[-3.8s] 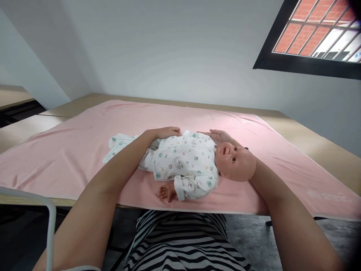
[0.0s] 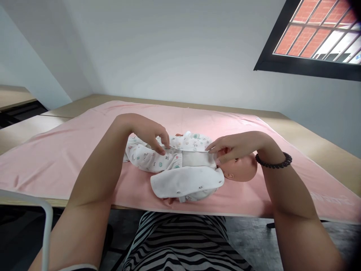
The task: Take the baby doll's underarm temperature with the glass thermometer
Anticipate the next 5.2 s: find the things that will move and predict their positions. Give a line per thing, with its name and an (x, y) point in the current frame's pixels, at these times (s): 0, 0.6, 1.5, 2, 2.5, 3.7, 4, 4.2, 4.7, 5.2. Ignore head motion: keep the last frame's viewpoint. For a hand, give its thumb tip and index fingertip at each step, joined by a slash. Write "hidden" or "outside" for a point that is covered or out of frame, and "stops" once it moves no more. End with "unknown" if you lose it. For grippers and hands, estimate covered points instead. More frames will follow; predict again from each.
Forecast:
glass thermometer with blue end: hidden hidden hidden (200, 140) (200, 140) (200, 140) (202, 138) (206, 137) (209, 129) (262, 17)
left hand: (165, 155)/(168, 151) (173, 134)/(174, 126) (170, 140)/(169, 134) (168, 140)/(169, 134) (168, 141)/(169, 134) (167, 141)/(169, 133) (166, 140)/(168, 133) (166, 140)/(168, 133) (171, 133)/(171, 128) (219, 34)/(219, 26)
right hand: (220, 162)/(215, 165) (217, 132)/(209, 128) (215, 142)/(205, 141) (215, 142)/(205, 141) (213, 142)/(202, 137) (214, 144)/(203, 141) (216, 138)/(209, 137) (215, 133)/(216, 135) (219, 123)/(220, 121) (312, 25)/(320, 16)

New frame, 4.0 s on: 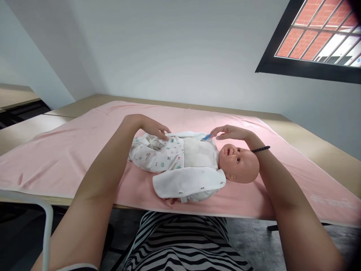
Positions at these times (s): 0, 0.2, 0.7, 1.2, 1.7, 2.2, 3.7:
glass thermometer with blue end: (204, 139) (207, 138) (211, 130) (261, 32) (269, 50) (242, 65) (258, 59)
left hand: (169, 141)/(170, 134) (169, 141)/(170, 134) (173, 134)/(174, 129) (226, 40)/(226, 32) (209, 61)/(219, 27) (204, 72)/(207, 62) (189, 66)/(194, 29)
right hand: (217, 139)/(211, 138) (217, 134)/(218, 136) (221, 124)/(222, 122) (316, 32)/(324, 23) unknown

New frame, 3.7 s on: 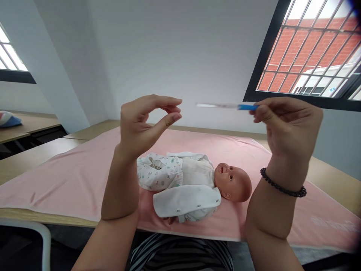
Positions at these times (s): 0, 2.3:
glass thermometer with blue end: (226, 106) (222, 159)
left hand: (181, 117)/(183, 103) (174, 155)/(176, 154)
right hand: (258, 107)/(262, 106) (232, 145)/(233, 146)

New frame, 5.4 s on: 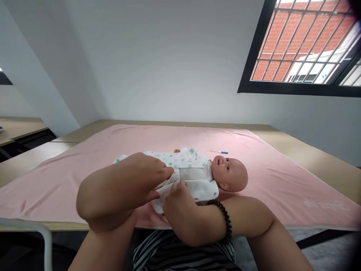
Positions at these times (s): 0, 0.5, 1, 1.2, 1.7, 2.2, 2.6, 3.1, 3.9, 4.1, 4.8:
left hand: (158, 195)/(159, 191) (171, 172)/(167, 172) (158, 160)/(163, 157) (167, 162)/(169, 158) (197, 164)/(201, 165) (198, 167)/(203, 168) (201, 168)/(204, 167) (201, 169)/(204, 168) (201, 169)/(205, 168) (196, 164)/(202, 165) (186, 168)/(189, 166)

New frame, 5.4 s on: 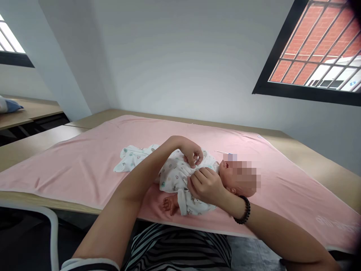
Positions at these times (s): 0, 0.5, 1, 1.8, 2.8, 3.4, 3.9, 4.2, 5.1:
left hand: (194, 170)/(196, 166) (193, 168)/(195, 168) (191, 166)/(194, 167) (190, 169)/(194, 169) (189, 165)/(192, 164) (178, 163)/(182, 161) (178, 162)/(181, 162) (176, 162)/(181, 164) (176, 164)/(182, 165)
right hand: (189, 179)/(194, 183) (191, 175)/(192, 177) (190, 175)/(194, 171) (190, 174)/(195, 169) (190, 175)/(194, 174) (183, 185)/(179, 170) stops

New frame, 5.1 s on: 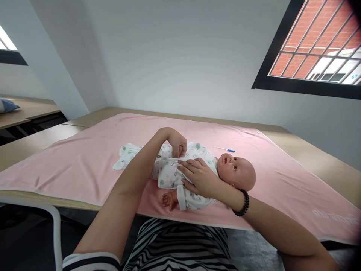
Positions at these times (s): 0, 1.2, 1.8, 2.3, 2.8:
right hand: (183, 181)/(177, 168) (182, 179)/(180, 163) (182, 179)/(181, 161) (182, 179)/(179, 164) (183, 179)/(182, 159)

